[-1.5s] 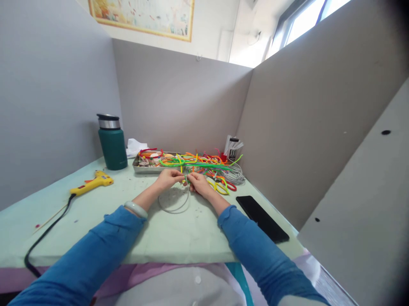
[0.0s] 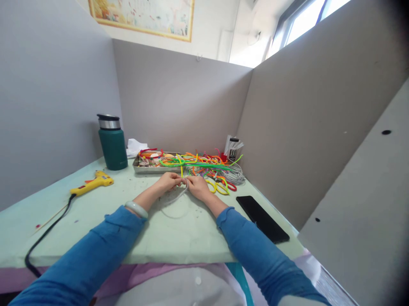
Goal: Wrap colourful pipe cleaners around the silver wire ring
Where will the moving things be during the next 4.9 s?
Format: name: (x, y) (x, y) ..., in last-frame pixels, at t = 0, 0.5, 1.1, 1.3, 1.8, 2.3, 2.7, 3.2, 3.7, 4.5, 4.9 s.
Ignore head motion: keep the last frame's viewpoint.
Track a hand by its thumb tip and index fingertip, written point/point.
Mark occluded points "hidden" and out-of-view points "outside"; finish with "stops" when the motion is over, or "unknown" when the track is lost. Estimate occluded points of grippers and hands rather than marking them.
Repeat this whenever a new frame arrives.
left hand: (187, 179)/(182, 183) (186, 179)/(181, 182) (182, 180)/(179, 184) (181, 182)/(178, 186) (180, 184)/(178, 188) (181, 186)/(178, 191) (182, 187)/(180, 190) (182, 186)/(179, 191) (180, 186)/(179, 190) (183, 184)/(182, 188) (187, 182)/(184, 181)

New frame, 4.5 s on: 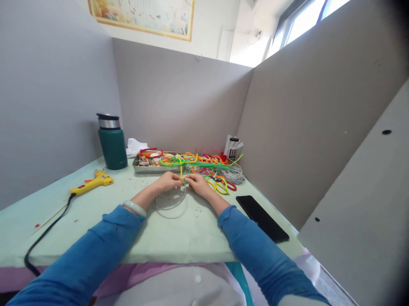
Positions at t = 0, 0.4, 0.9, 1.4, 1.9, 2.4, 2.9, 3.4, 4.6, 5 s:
left hand: (183, 184)/(182, 188) (187, 182)/(183, 180) (188, 178)/(185, 177) (186, 177)/(182, 181) (185, 177)/(180, 182) (186, 177)/(179, 183) stops

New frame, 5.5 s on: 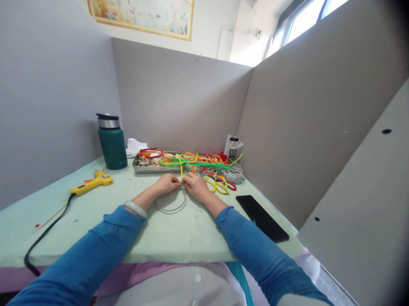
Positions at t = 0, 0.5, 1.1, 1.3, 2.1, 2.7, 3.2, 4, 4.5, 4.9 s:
left hand: (180, 185)/(177, 190) (181, 187)/(180, 188) (182, 185)/(180, 187) (183, 184)/(179, 189) (181, 184)/(180, 189) (181, 184)/(178, 189) (181, 183)/(178, 189) (182, 178)/(182, 178) (186, 178)/(183, 180) (185, 179)/(182, 182)

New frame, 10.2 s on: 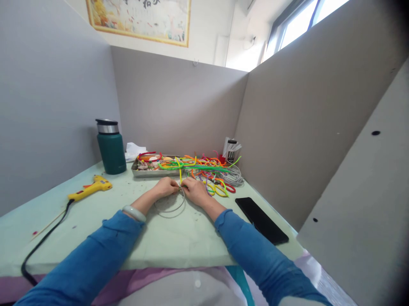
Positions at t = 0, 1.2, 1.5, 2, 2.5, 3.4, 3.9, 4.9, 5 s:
left hand: (178, 189)/(177, 194) (180, 190)/(178, 194) (181, 189)/(178, 193) (183, 188)/(180, 192) (183, 187)/(179, 192) (184, 184)/(185, 182) (185, 184)/(184, 183) stops

